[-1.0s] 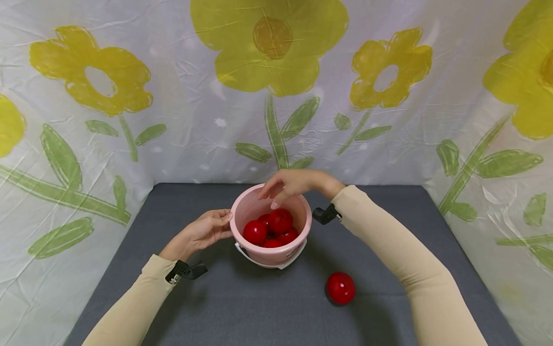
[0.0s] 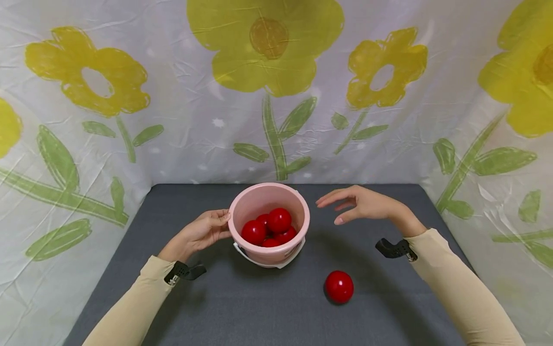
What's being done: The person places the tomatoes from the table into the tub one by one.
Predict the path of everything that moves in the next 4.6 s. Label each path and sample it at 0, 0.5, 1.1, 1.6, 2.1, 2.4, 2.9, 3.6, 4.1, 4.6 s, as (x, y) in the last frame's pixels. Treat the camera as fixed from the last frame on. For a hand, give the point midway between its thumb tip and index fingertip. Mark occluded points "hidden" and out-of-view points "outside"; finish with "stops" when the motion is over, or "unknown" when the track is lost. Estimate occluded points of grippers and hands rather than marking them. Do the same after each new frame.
red tomato: (339, 287) (339, 287) (339, 287) (339, 286) (339, 274) (339, 251) (332, 225) (302, 199) (283, 195) (266, 198)
right hand: (322, 214) (330, 251) (329, 277) (330, 281) (329, 268) (330, 245) (324, 218) (295, 193) (275, 188) (258, 192)

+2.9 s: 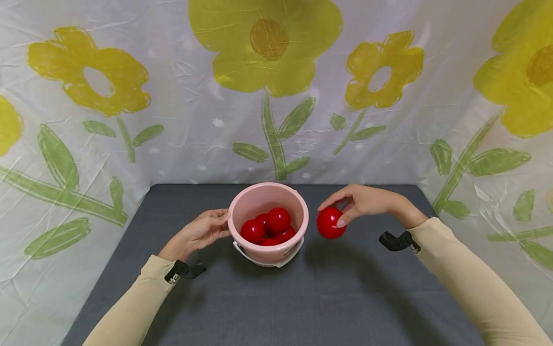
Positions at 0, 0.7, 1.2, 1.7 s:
red tomato: (331, 223) (301, 198) (282, 194) (266, 197)
right hand: (322, 217) (294, 192) (274, 188) (258, 191)

